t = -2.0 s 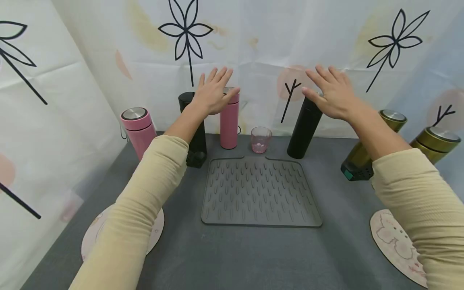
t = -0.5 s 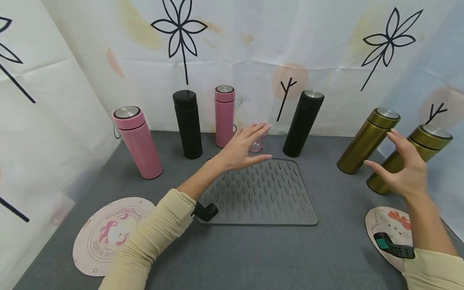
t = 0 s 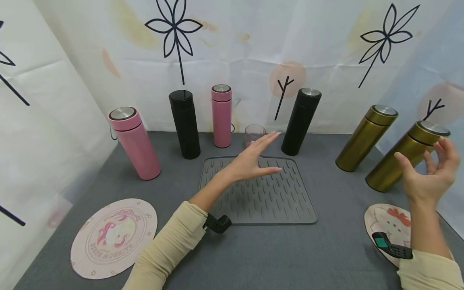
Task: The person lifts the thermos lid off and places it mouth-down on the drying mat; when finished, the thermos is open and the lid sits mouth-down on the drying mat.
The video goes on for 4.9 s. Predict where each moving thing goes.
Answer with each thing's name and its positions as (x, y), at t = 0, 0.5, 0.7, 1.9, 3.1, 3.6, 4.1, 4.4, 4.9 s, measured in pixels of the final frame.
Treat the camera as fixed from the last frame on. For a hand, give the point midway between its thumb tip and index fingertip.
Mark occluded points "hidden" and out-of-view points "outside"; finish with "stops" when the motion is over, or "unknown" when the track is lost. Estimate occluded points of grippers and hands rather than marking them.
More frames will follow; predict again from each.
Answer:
gold thermos body: (402, 160) (402, 160) (402, 160) (385, 159) (333, 151) (311, 163) (305, 167) stops
gold thermos lid with steel top: (430, 132) (430, 132) (430, 132) (399, 134) (315, 145) (286, 163) (280, 166) stops
left hand: (278, 152) (276, 155) (275, 155) (271, 155) (275, 155) (284, 165) (284, 172) stops
right hand: (421, 145) (420, 157) (412, 158) (393, 154) (334, 162) (312, 173) (307, 177) stops

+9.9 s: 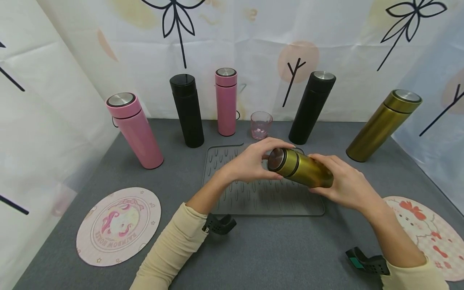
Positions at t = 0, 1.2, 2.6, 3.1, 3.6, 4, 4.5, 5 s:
gold thermos body: (315, 172) (327, 158) (414, 145) (422, 150) (427, 156) stops
gold thermos lid with steel top: (282, 161) (268, 141) (235, 152) (230, 153) stops
left hand: (287, 163) (269, 135) (234, 149) (230, 152) (232, 152) (232, 153) (233, 151) (234, 145)
right hand: (311, 175) (328, 162) (420, 139) (429, 148) (438, 154) (438, 154) (449, 151) outside

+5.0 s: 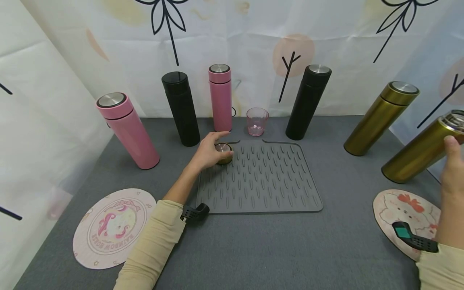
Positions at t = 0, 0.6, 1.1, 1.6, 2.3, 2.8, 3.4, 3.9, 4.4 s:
gold thermos body: (376, 124) (376, 124) (376, 124) (376, 125) (373, 123) (368, 127) (352, 134) (336, 138) (310, 146)
gold thermos lid with steel top: (401, 93) (401, 93) (401, 93) (399, 93) (393, 91) (382, 100) (351, 111) (321, 124) (288, 139)
left hand: (230, 142) (235, 135) (242, 136) (240, 135) (240, 135) (244, 139) (252, 141) (261, 141) (266, 145)
right hand: outside (407, 127) (393, 120) (391, 113) (384, 108) (373, 115) (352, 125) (332, 135) (308, 146)

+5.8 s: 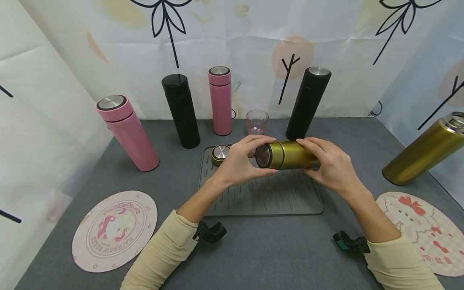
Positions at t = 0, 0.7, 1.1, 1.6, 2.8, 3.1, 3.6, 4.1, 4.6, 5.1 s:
left hand: (275, 157) (274, 156) (272, 154) (273, 151) (267, 158) stops
right hand: (302, 157) (301, 158) (301, 158) (301, 158) (297, 163) stops

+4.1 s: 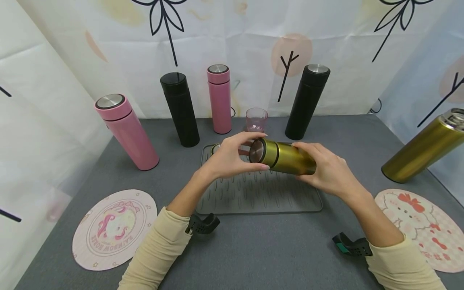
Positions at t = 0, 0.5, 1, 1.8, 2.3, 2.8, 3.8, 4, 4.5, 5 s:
gold thermos body: (296, 160) (297, 160) (296, 160) (297, 155) (297, 153) stops
gold thermos lid with steel top: (263, 152) (264, 153) (263, 152) (263, 148) (262, 147) (260, 148) (263, 150) (263, 149) (262, 147) (258, 142)
left hand: (265, 152) (267, 156) (265, 153) (265, 147) (264, 143) (260, 142) (266, 150) (266, 149) (264, 143) (259, 138)
right hand: (296, 163) (296, 164) (295, 163) (296, 158) (298, 154) (299, 152) (297, 154) (297, 155) (298, 154) (301, 153)

